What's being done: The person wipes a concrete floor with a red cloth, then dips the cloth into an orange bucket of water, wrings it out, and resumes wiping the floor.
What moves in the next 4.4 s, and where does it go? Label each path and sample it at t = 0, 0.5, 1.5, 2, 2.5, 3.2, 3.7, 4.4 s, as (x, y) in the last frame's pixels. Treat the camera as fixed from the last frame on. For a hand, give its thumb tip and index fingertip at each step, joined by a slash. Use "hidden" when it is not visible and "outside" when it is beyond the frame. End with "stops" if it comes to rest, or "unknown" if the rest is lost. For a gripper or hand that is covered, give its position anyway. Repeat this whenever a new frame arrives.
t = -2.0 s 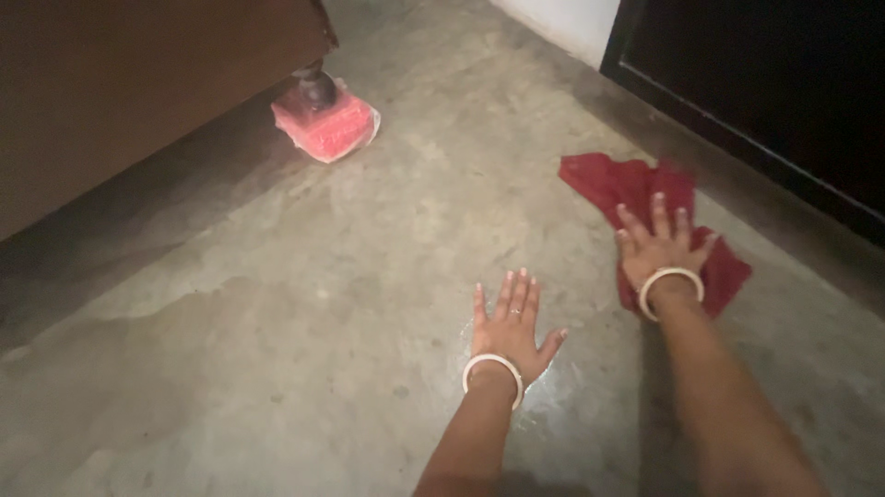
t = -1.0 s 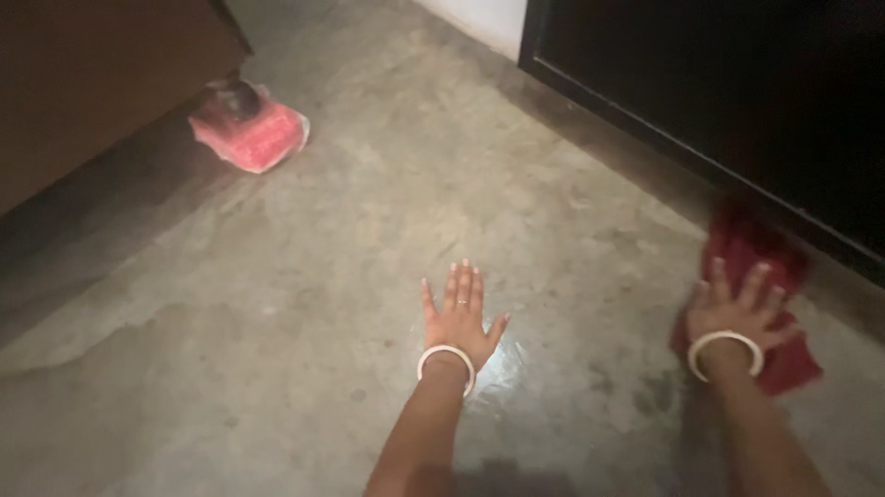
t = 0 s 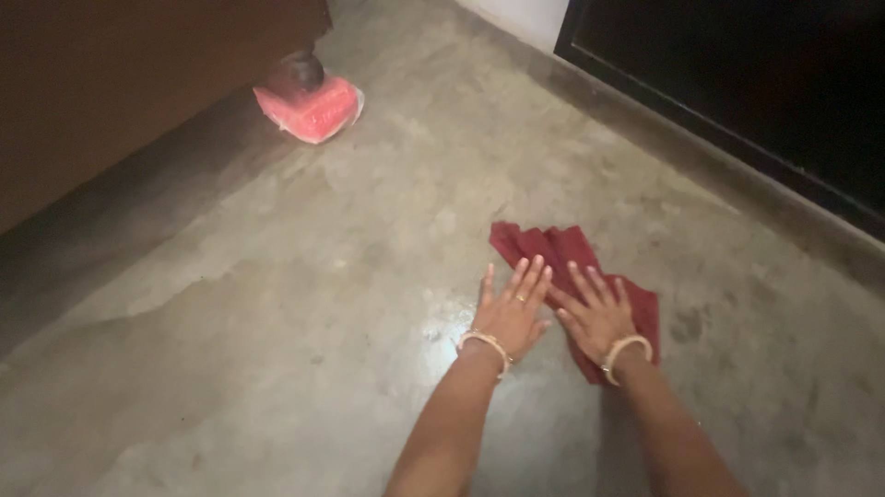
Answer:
red cloth: (570, 276) (619, 332) (737, 374) (719, 415) (749, 419) outside outside hidden
left hand: (547, 324)/(547, 267) (590, 367)/(593, 290) (620, 392)/(624, 326) (637, 401)/(645, 333) (642, 399)/(697, 344) outside outside unknown
right hand: (561, 316)/(552, 284) (580, 361)/(580, 327) (702, 394)/(718, 365) (683, 448)/(682, 403) outside/(730, 424) outside outside unknown

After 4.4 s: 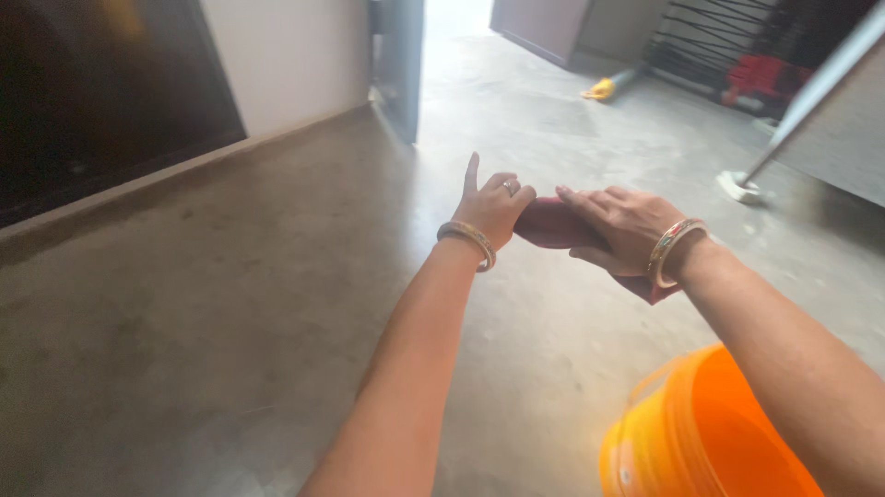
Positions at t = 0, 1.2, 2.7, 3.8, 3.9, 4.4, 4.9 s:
red cloth: (560, 226) (797, 427) (812, 417) (744, 461) (738, 467) (716, 462) (695, 466)
left hand: (508, 206)/(524, 197) (793, 336)/(837, 339) (815, 326)/(835, 327) (731, 413)/(736, 419) (729, 423)/(732, 427) (678, 411)/(691, 417) (666, 421)/(678, 422)
right hand: (574, 256)/(562, 188) (839, 442)/(795, 397) outside (833, 467)/(816, 451) (818, 473)/(798, 456) (786, 492)/(760, 475) outside/(725, 492)

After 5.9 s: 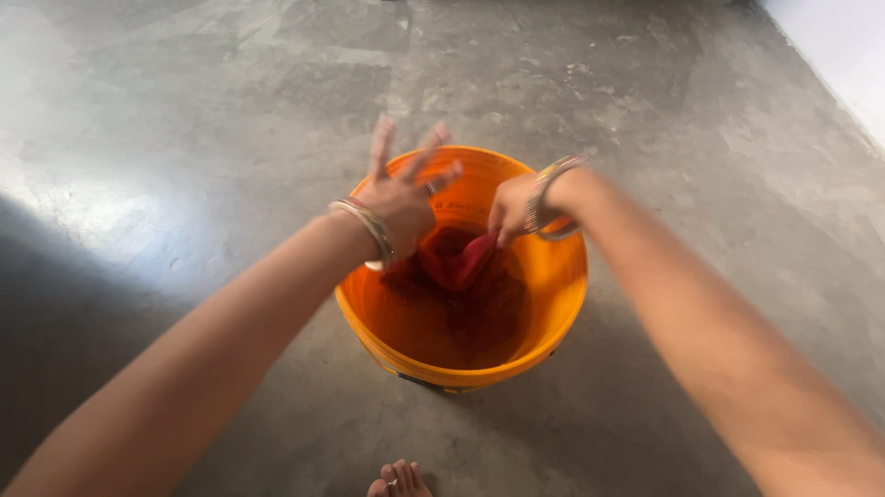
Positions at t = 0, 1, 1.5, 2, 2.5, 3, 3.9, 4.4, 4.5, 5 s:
red cloth: (463, 273) (462, 230) (459, 172) (457, 128) (461, 144) (485, 123) (487, 176) (489, 171) (470, 190) (476, 195)

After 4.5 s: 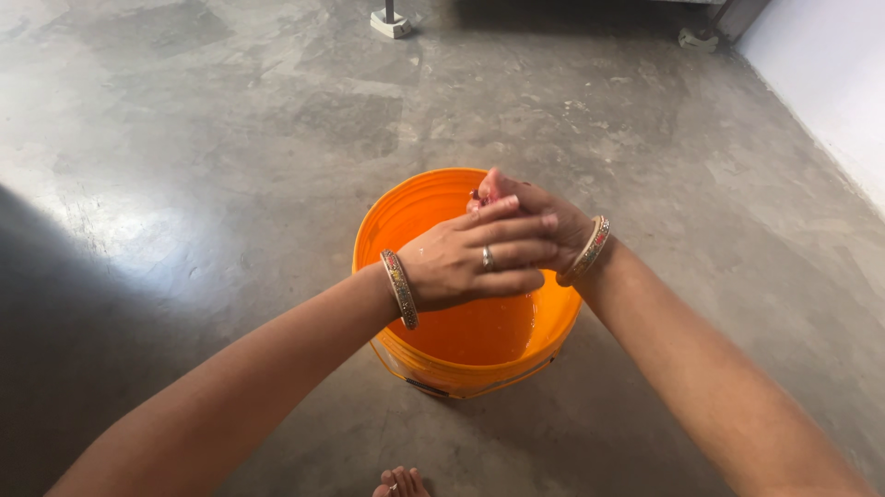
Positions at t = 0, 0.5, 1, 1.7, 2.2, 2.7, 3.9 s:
red cloth: (481, 202) (486, 208) (518, 218) (496, 197) (497, 197) (484, 221) (480, 228)
left hand: (506, 275)/(537, 276) (506, 312)/(515, 311) (527, 274)/(529, 204) (481, 259)/(502, 214) (479, 259)/(489, 230) (456, 210)/(460, 183) (474, 183)/(469, 176)
right hand: (497, 170)/(491, 199) (464, 237)/(484, 224) (503, 155)/(498, 162) (487, 269)/(524, 139) (478, 233)/(487, 207) (471, 216)/(485, 143) (480, 262)/(453, 234)

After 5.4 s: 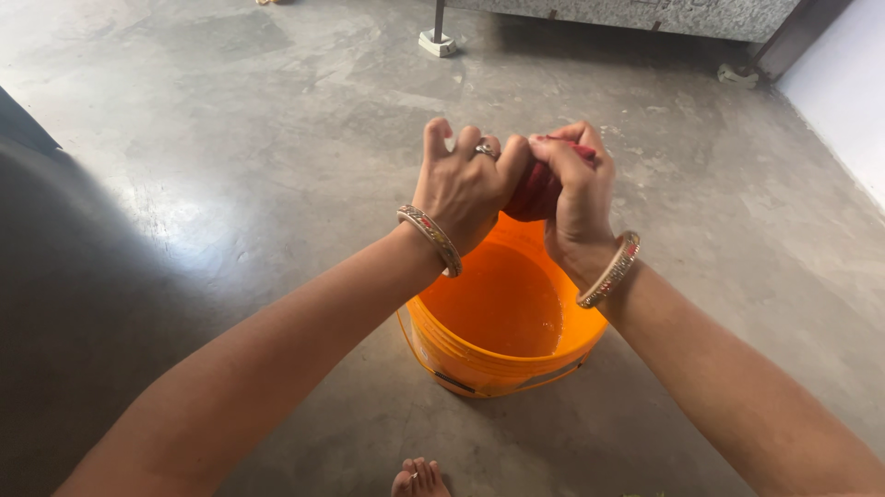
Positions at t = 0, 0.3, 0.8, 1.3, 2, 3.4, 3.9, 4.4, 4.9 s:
red cloth: (536, 186) (539, 188) (524, 179) (419, 184) (422, 204) (333, 69) (334, 46) (363, 39) (301, 89)
orange bucket: (503, 297) (503, 297) (503, 297) (503, 297) (503, 297) (409, 115) (400, 92) (403, 86) (410, 90)
left hand: (496, 169)/(511, 149) (509, 181)/(506, 175) (484, 178)/(494, 150) (405, 220)/(377, 177) (411, 252)/(393, 217) (362, 102)/(314, 96) (360, 75)/(308, 58) (373, 62)/(336, 46) (321, 122)/(277, 84)
right hand: (544, 142)/(553, 145) (557, 146)/(562, 172) (535, 134)/(532, 144) (447, 263)/(484, 198) (458, 346)/(486, 313) (437, 138)/(446, 96) (443, 100)/(446, 69) (429, 100)/(440, 61) (311, 120)/(308, 65)

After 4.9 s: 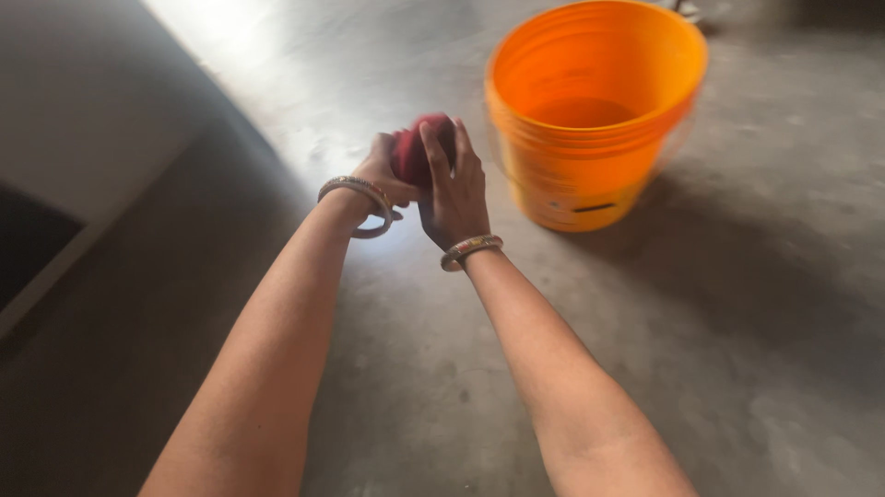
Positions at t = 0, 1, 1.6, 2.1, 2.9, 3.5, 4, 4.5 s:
red cloth: (419, 149) (247, 254) (122, 274) outside outside outside (63, 479) outside
left hand: (431, 195)/(402, 134) (181, 185)/(190, 183) outside outside outside outside outside/(67, 492) outside
right hand: (426, 185)/(424, 128) (245, 252)/(257, 180) (174, 189)/(184, 187) outside (68, 464)/(93, 445) (69, 434)/(58, 397) (84, 496)/(81, 452) outside/(21, 494)

